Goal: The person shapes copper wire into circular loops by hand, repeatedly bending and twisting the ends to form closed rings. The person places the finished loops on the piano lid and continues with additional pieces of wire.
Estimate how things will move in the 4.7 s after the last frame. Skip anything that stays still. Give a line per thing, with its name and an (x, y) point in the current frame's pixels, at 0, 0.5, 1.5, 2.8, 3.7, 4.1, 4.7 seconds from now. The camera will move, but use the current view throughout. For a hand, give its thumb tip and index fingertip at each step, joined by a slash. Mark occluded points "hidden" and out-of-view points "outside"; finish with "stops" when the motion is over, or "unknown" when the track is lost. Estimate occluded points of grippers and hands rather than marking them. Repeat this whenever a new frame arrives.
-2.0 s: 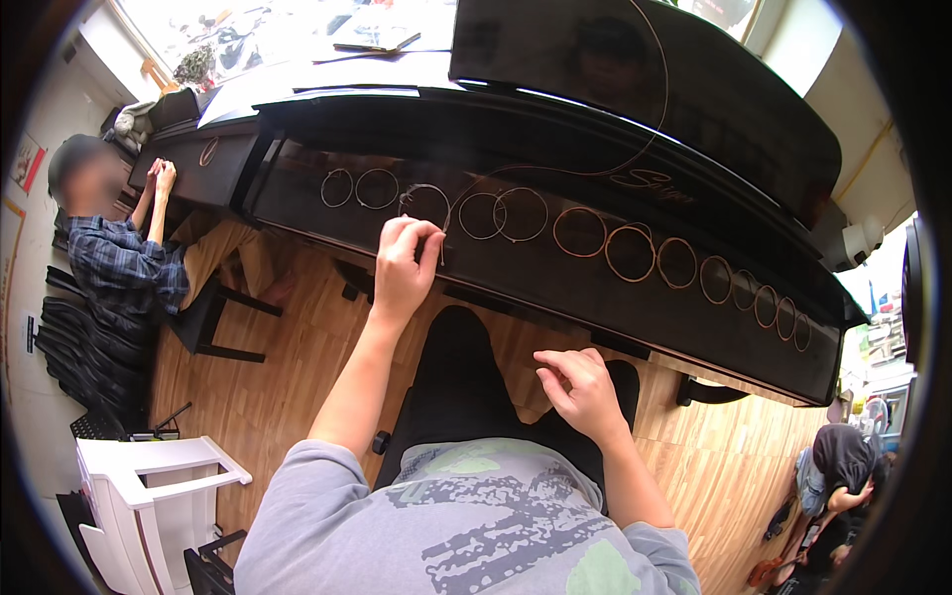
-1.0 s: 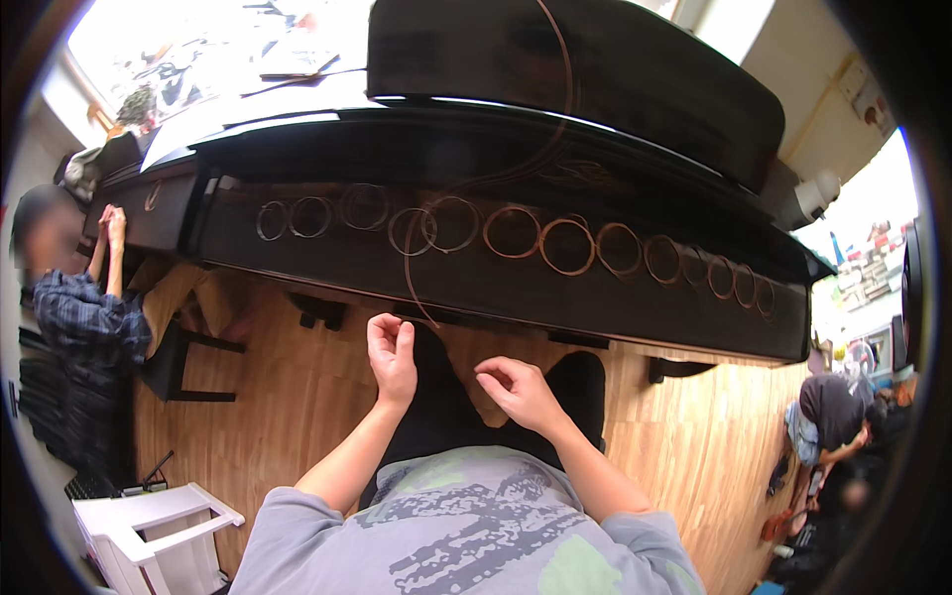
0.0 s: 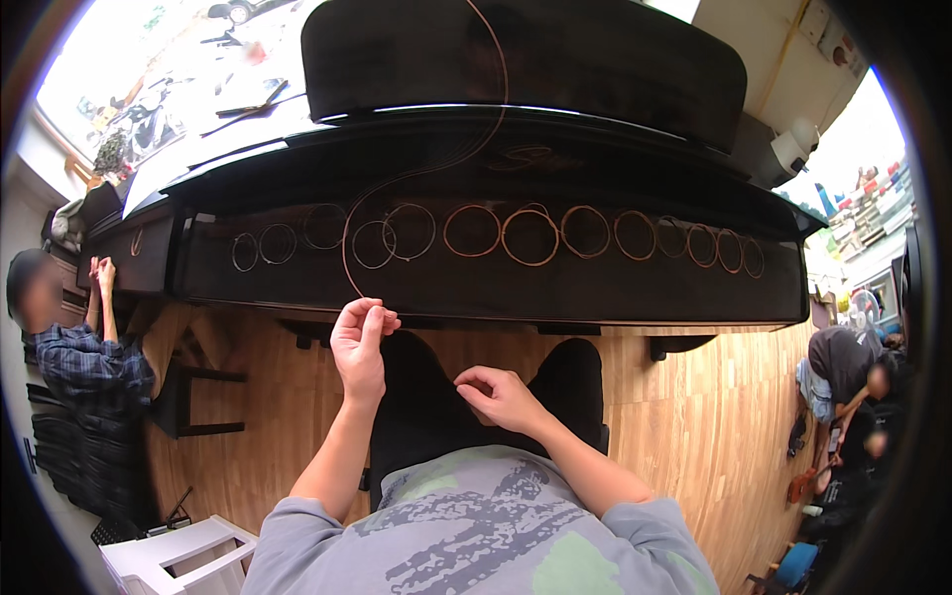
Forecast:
long copper wire: (440, 167) (457, 169) (488, 160) (503, 207) (510, 141) (476, 107) (507, 116)
coiled copper wire: (472, 231) (472, 231) (472, 231) (472, 231) (479, 321) (484, 316) hidden
left hand: (377, 308)/(378, 303) (393, 315)/(392, 306) (407, 263)/(409, 255) (438, 324)/(439, 314) (448, 307)/(448, 299) (447, 299)/(447, 290) (453, 302)/(453, 296)
right hand: (463, 388)/(460, 384) (494, 298)/(487, 297) (455, 175)/(460, 198) (410, 173)/(393, 202) (480, 314)/(478, 274) (476, 317)/(465, 285) (483, 314)/(467, 296)

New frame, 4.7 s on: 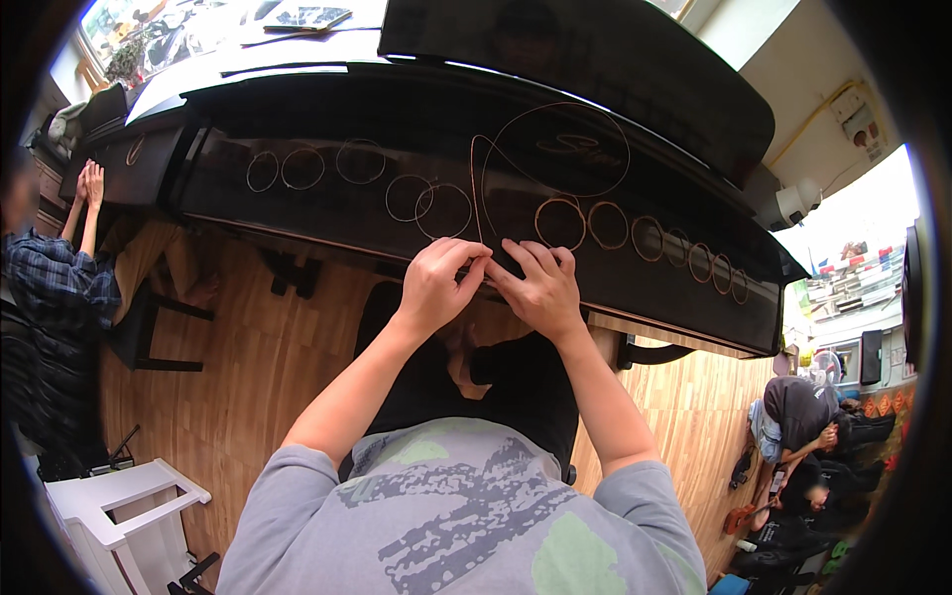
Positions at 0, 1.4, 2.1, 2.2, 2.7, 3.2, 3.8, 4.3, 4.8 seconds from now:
long copper wire: (562, 104) (561, 128) (601, 300) (618, 320) (334, 262) (344, 324) (324, 128) (316, 64) (303, 55)
coiled copper wire: hidden (684, 193) (472, 300) (474, 296) (534, 228) (330, 243) (366, 12) hidden hidden
left hand: (480, 260)/(483, 254) (362, 287)/(361, 286) (436, 344)/(457, 348) (405, 320)/(423, 342) (273, 296)/(295, 293) (300, 330)/(318, 319) (227, 236)/(243, 238) (269, 104)/(271, 110) (261, 82)/(269, 89)
right hand: (502, 278)/(493, 257) (720, 194)/(700, 171) (519, 283)/(499, 269) (508, 291)/(495, 270) (554, 217)/(532, 199) (337, 329)/(349, 317) (373, 62)/(403, 50) outside outside

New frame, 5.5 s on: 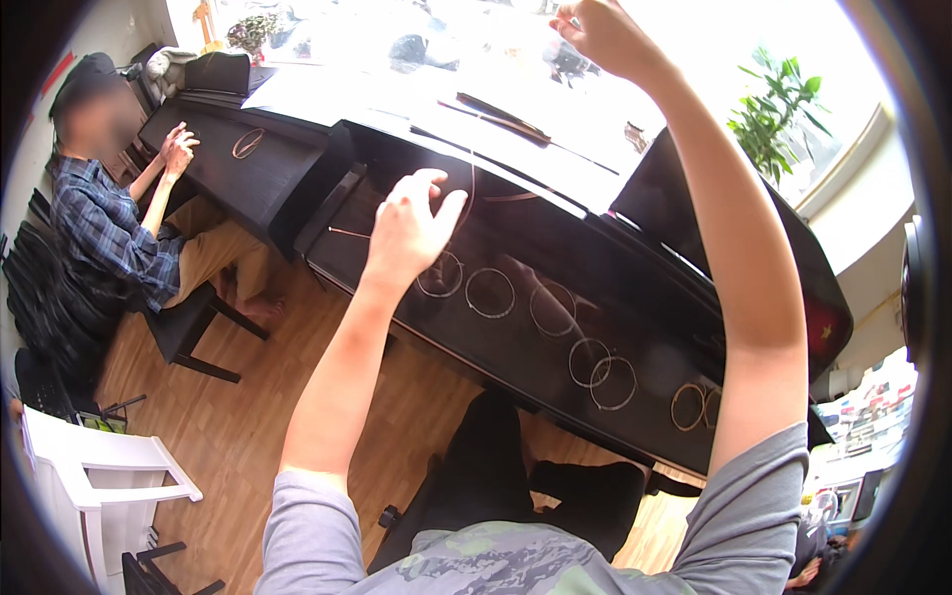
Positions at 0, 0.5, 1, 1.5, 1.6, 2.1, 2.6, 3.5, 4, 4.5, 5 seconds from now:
coiled copper wire: hidden (592, 482) (621, 506) (629, 514) (621, 514) (621, 506) (613, 510) (628, 509) (637, 515) (629, 527) (630, 520)
left hand: (457, 196)/(436, 179) (577, 490)/(588, 472) (620, 479)/(629, 481) (618, 501)/(629, 499) (612, 502)/(614, 503) (617, 490)/(614, 489) (605, 492)/(613, 482) (625, 499)/(631, 496) (634, 501)/(641, 498) (629, 509)/(635, 510) (622, 495)/(627, 496)
right hand: (558, 25)/(567, 35) (597, 489)/(605, 471) (640, 505)/(635, 488) (646, 505)/(644, 496) (635, 502)/(634, 494) (640, 502)/(637, 493) (633, 505)/(626, 492) (630, 507)/(645, 500) (638, 512)/(654, 499) (641, 515)/(642, 511) (644, 501)/(624, 517)

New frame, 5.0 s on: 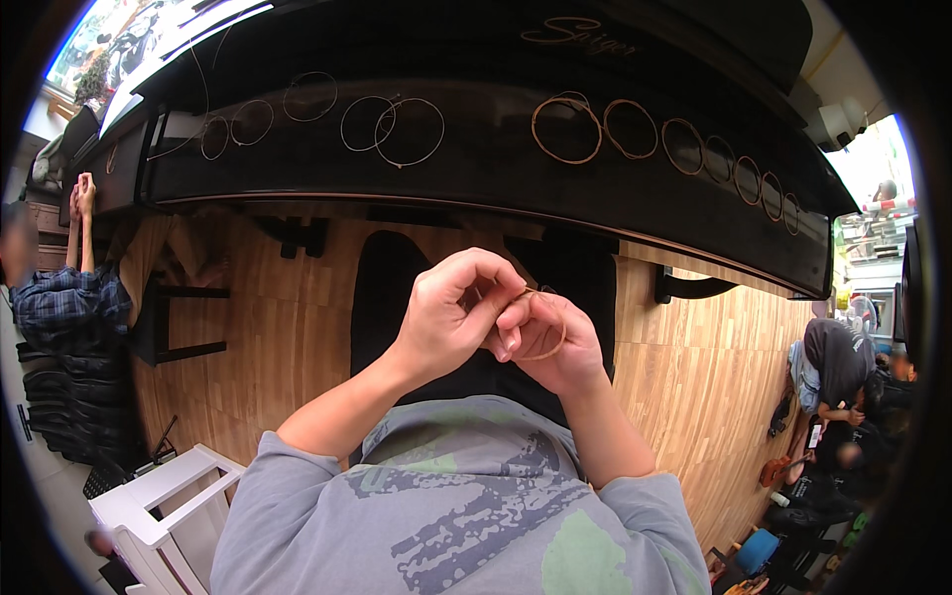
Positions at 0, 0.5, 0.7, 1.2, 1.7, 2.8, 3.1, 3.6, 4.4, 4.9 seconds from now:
coiled copper wire: (531, 326) (504, 302) (497, 299) (499, 303) (491, 304) (494, 270) (505, 278) (482, 279) (522, 266) (509, 287)
left hand: (503, 287)/(508, 286) (487, 273)/(487, 268) (482, 269)/(483, 268) (478, 266)/(478, 265) (477, 259)/(472, 257) (425, 230)/(490, 223) (464, 256)/(500, 241) (465, 254)/(475, 245) (489, 271)/(455, 210) (509, 304)/(496, 243)
right hand: (547, 290)/(508, 322) (537, 311)/(541, 271) (537, 306)/(539, 273) (554, 300)/(559, 274) (505, 311)/(493, 308) (553, 272)/(532, 265) (559, 267)/(541, 255) (565, 278)/(538, 271) (559, 273)/(537, 264) (550, 278)/(527, 267)

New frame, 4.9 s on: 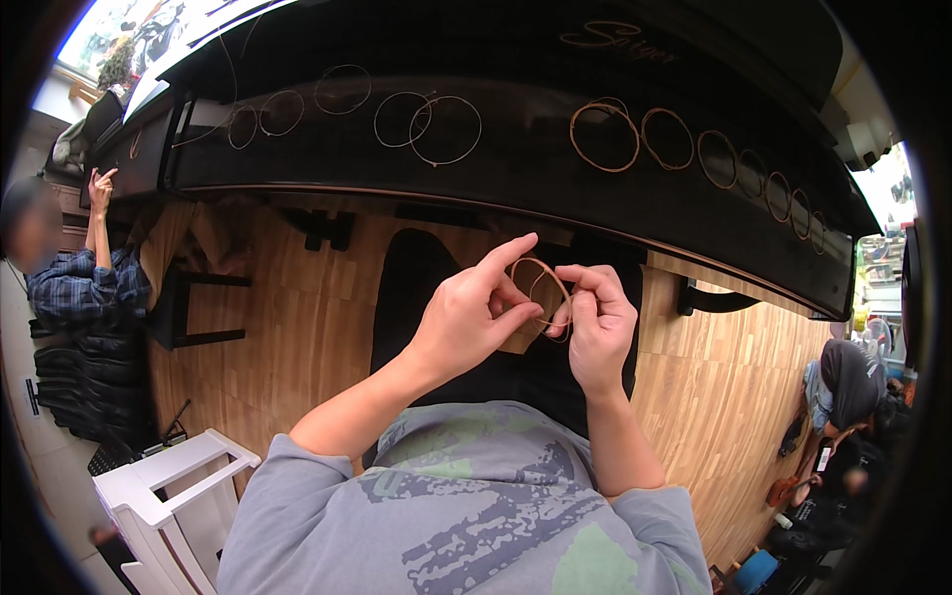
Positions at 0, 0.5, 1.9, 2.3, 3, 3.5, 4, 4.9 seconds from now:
coiled copper wire: (540, 295) (523, 303) (496, 250) (526, 269) (519, 262) (517, 262) (529, 253) (507, 216)
left hand: (539, 312)/(530, 249) (518, 283)/(499, 275) (455, 225)/(478, 240) (490, 260)/(506, 272) (472, 250)/(496, 269) (472, 254)/(496, 274) (486, 263)/(511, 290) (534, 252)/(510, 171)
right hand: (582, 287)/(559, 275) (578, 297)/(555, 284) (551, 323)/(532, 312) (558, 298)/(565, 281) (533, 310)/(583, 257) (540, 314)/(577, 279) (557, 287)/(580, 263) (523, 264)/(516, 237)

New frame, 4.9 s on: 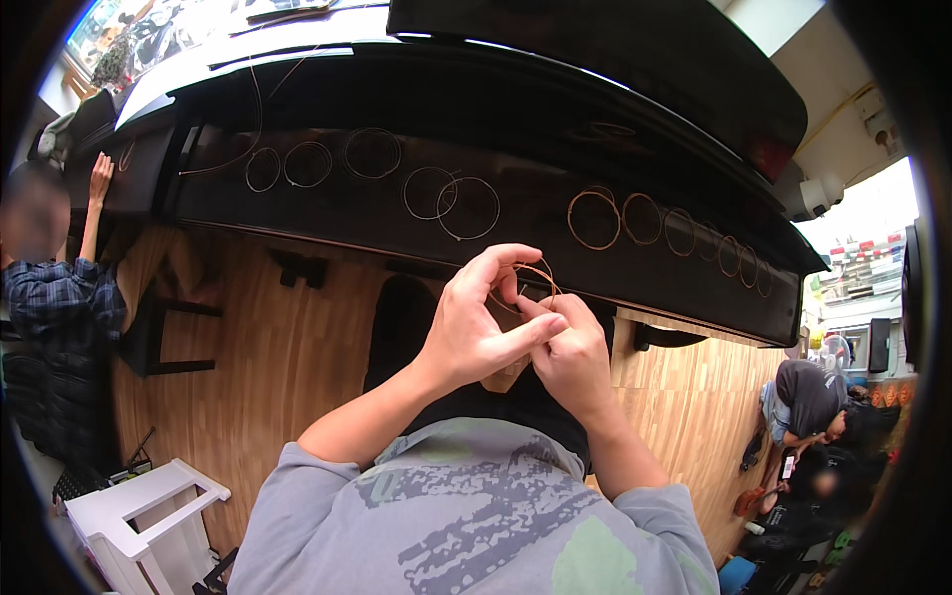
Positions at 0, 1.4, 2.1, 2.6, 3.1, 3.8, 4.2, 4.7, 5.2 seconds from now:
coiled copper wire: (525, 290) (525, 296) (546, 295) (545, 314) (530, 312) (524, 288) (534, 308) (583, 339) (594, 356)
left hand: (551, 321)/(534, 259) (536, 263)/(504, 270) (531, 267)/(541, 291) (545, 290)/(547, 305) (532, 274)/(537, 287) (477, 244)/(492, 258) (499, 266)/(506, 285) (578, 347)/(582, 318) (572, 332)/(597, 314)
right hand: (531, 325)/(527, 304) (553, 331)/(545, 300) (562, 295)/(574, 305) (570, 301)/(559, 272) (589, 330)/(599, 258) (587, 301)/(587, 297) (594, 312)/(596, 303) (574, 352)/(572, 341) (590, 359)/(584, 356)

